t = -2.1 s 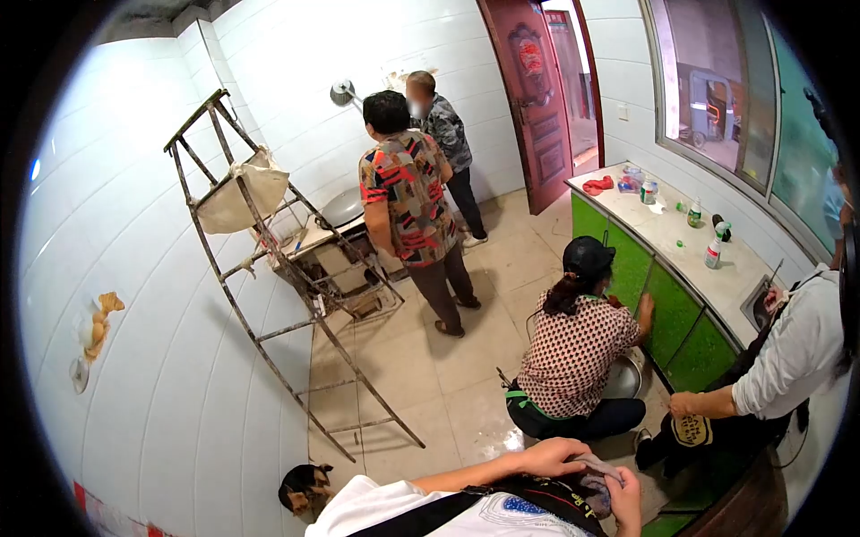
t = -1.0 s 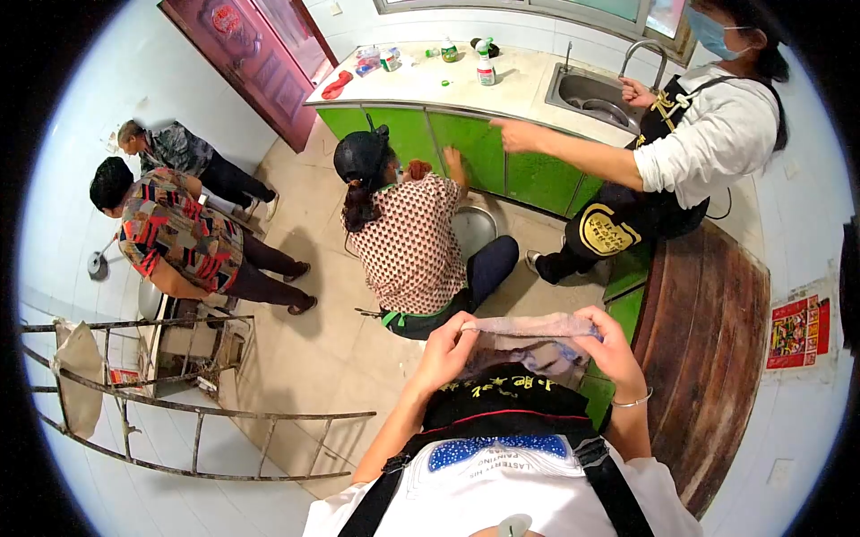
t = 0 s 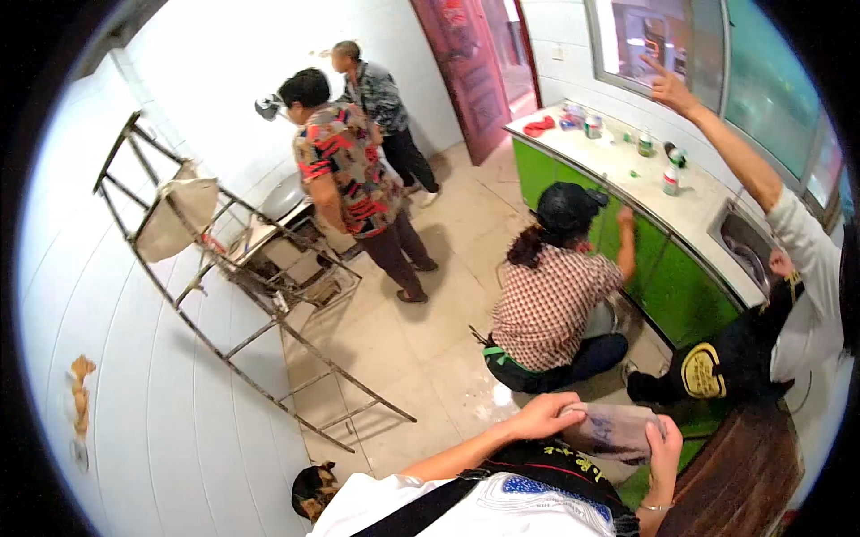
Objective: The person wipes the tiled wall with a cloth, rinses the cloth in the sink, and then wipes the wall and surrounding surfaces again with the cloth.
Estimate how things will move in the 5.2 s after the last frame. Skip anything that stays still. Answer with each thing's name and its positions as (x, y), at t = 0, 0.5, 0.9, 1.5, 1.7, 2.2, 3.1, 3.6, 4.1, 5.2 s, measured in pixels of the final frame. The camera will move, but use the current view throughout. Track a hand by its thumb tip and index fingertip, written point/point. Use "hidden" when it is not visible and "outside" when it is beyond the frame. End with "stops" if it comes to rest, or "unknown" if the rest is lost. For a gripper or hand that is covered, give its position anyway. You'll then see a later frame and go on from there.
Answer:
pink and blue patterned cloth: (611, 432) (608, 426) (612, 427) (610, 424) (606, 423) (589, 411) (607, 424) (605, 398) (607, 364) (648, 330)
left hand: (582, 412)/(577, 411) (575, 408)/(565, 412) (579, 405)/(568, 409) (580, 403)/(571, 404) (579, 403)/(569, 405) (528, 343)/(528, 325) (504, 316)/(492, 278) (494, 281)/(479, 249) (548, 309)/(556, 291) (624, 335)/(618, 330)
right hand: (648, 427)/(649, 424) (642, 415)/(641, 414) (644, 415)/(643, 413) (642, 416)/(641, 412) (643, 414)/(642, 410) (645, 402)/(639, 399) (649, 402)/(646, 398) (628, 380)/(624, 379) (626, 361)/(625, 362) (668, 327)/(664, 328)

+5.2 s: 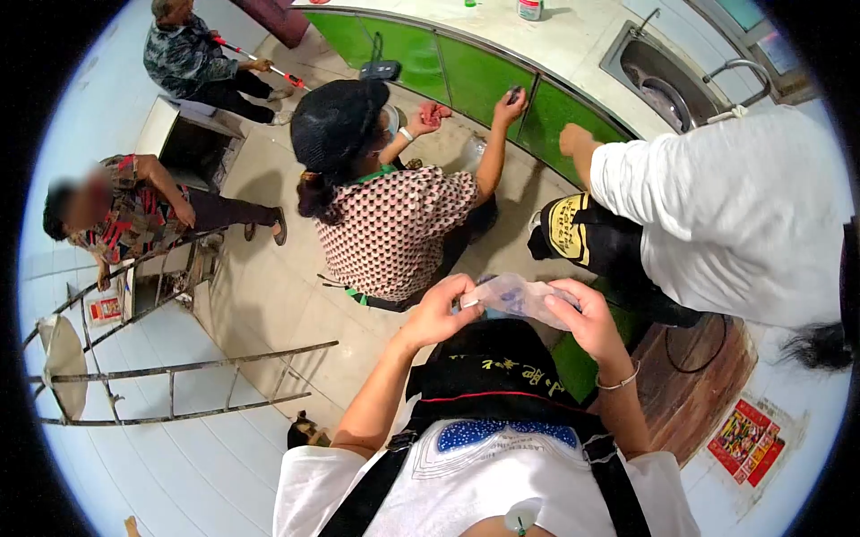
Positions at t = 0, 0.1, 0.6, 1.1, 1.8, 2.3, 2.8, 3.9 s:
pink and blue patterned cloth: (517, 298) (515, 311) (387, 382) (266, 386) (320, 404) (305, 428) (319, 460) (398, 495)
left hand: (482, 306)/(470, 300) (479, 314)/(466, 309) (351, 383)/(352, 375) (253, 376)/(254, 375) (301, 402)/(308, 397) (290, 431)/(297, 428) (308, 452)/(307, 434) (390, 461)/(391, 459)
right hand: (549, 300)/(545, 293) (541, 311)/(539, 303) (419, 372)/(421, 364) (266, 394)/(267, 384) (330, 406)/(332, 382) (305, 428)/(316, 406) (325, 468)/(329, 456) (436, 526)/(444, 511)

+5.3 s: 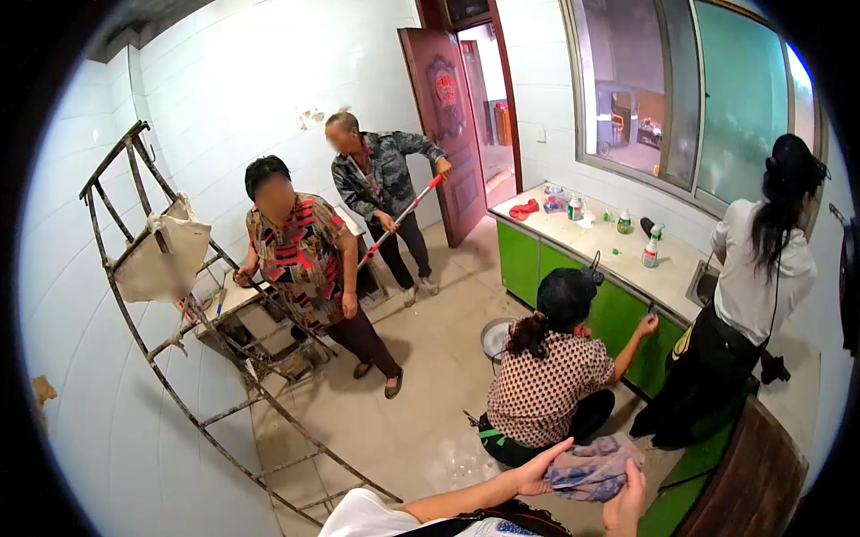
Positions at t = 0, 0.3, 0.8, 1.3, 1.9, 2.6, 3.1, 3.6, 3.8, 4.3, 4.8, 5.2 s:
pink and blue patterned cloth: (591, 470) (604, 481) (624, 437) (658, 423) (683, 417) (676, 414) (676, 414) (675, 414) (676, 411) (625, 402) (595, 389) (607, 397)
left hand: (569, 437)/(589, 453) (598, 445)/(612, 458) (626, 413)/(632, 427) (647, 402)/(651, 408) (647, 410)/(643, 413) (642, 409)/(638, 411) (643, 407)/(640, 409) (641, 407)/(637, 409) (641, 405)/(638, 407) (593, 399)/(591, 399) (576, 377)/(574, 378) (583, 388)/(581, 390)
right hand: (629, 456)/(622, 446) (643, 476)/(638, 468) (650, 425)/(648, 415) (685, 404)/(683, 400) (723, 388)/(719, 386) (712, 386)/(709, 385) (715, 387)/(711, 385) (712, 388)/(710, 385) (712, 385)/(710, 382) (666, 379)/(663, 379) (635, 377)/(634, 375) (645, 380)/(645, 380)

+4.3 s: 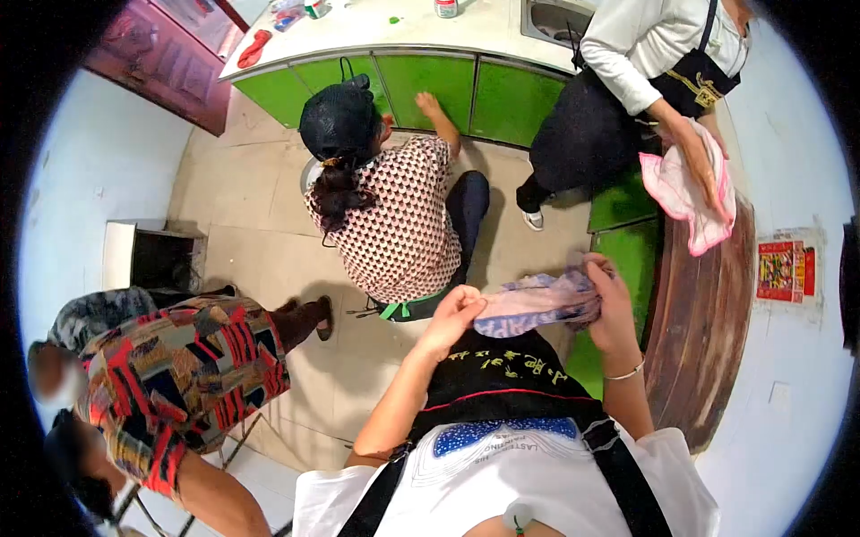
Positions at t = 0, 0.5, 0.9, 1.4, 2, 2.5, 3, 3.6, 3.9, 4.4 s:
pink and blue patterned cloth: (537, 303) (484, 313) (507, 305) (506, 317) (464, 296) (448, 309) (393, 328) (419, 317) (421, 313) (342, 305)
left hand: (484, 298)/(482, 297) (442, 282)/(441, 282) (461, 279)/(459, 281) (460, 287)/(458, 286) (416, 283)/(418, 284) (410, 329)/(415, 329) (382, 360)/(387, 358) (409, 351)/(413, 348) (406, 349)/(408, 345) (299, 317)/(307, 316)
right hand: (593, 261)/(587, 257) (543, 291)/(539, 282) (561, 285)/(560, 278) (556, 299)/(552, 294) (472, 259)/(458, 244) (431, 259)/(421, 266) (350, 296)/(348, 305) (373, 285)/(370, 292) (380, 274)/(376, 280) (340, 271)/(339, 263)

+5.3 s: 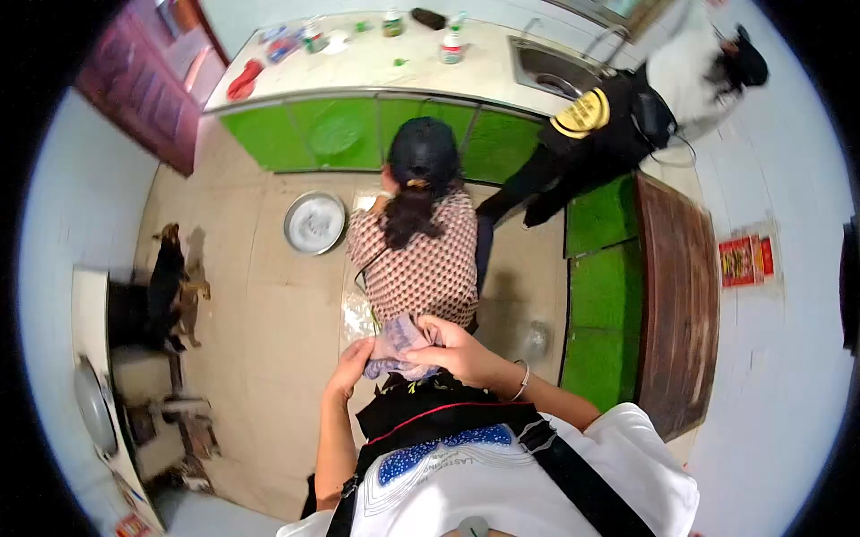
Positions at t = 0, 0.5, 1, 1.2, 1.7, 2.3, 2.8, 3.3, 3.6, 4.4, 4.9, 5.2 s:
pink and blue patterned cloth: (399, 349) (495, 309) (585, 242) (600, 207) (574, 135) (564, 92) (563, 101) (586, 130) (575, 109) (570, 56) (568, 54) (577, 57)
left hand: (370, 335)/(379, 337) (455, 308)/(459, 310) (543, 242)/(555, 252) (564, 194)/(566, 202) (548, 119)/(555, 123) (550, 82)/(554, 84) (551, 91)/(553, 96) (578, 120)/(580, 124) (568, 101)/(570, 106) (559, 47)/(564, 56) (561, 46)/(567, 54) (572, 50)/(576, 57)
right hand: (410, 352)/(406, 340) (519, 300)/(515, 289) (615, 221)/(605, 212) (631, 200)/(623, 197) (600, 137)/(592, 136) (577, 66)/(575, 68) (554, 80)/(551, 83) (566, 93)/(564, 97) (570, 94)/(568, 97) (624, 80)/(628, 85) (622, 85)/(625, 89) (626, 90)/(627, 93)

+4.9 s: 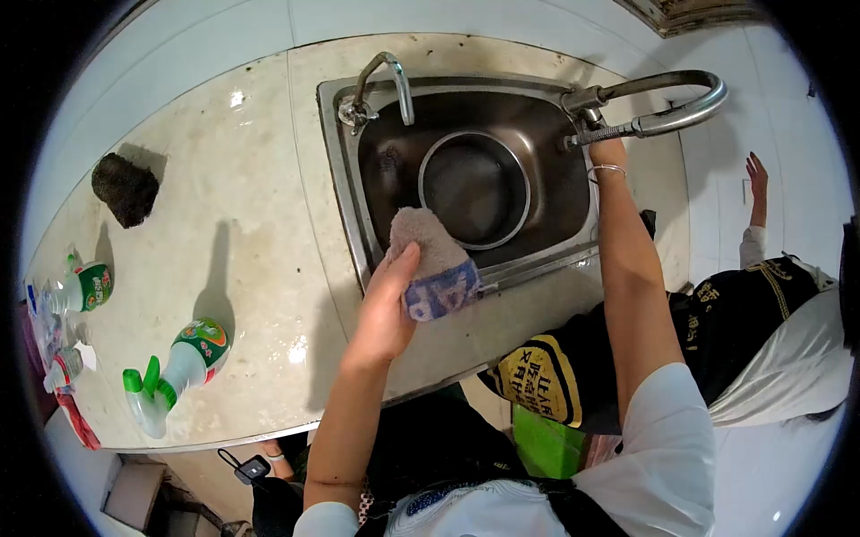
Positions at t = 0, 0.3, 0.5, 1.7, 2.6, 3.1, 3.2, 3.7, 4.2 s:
pink and blue patterned cloth: (434, 264) (469, 243) (454, 241) (540, 132) (564, 164) (563, 176) (568, 174) (522, 120) (547, 149)
metal faucet handle: (594, 121) (599, 116) (597, 118) (612, 104) stops
left hand: (406, 242)/(435, 225) (451, 218)/(469, 210) (433, 214)/(455, 208) (541, 125)/(526, 114) (562, 143)/(550, 133) (566, 176)/(559, 172) (558, 171)/(547, 169) (514, 147)/(488, 105) (531, 148)/(532, 123)
right hand: (593, 126)/(595, 128) (597, 129)/(597, 132) (596, 133)/(600, 137) (552, 135)/(543, 123) (583, 139)/(552, 131) (565, 154)/(554, 158) (559, 153)/(550, 158) (560, 105)/(551, 104) (568, 153)/(577, 139)

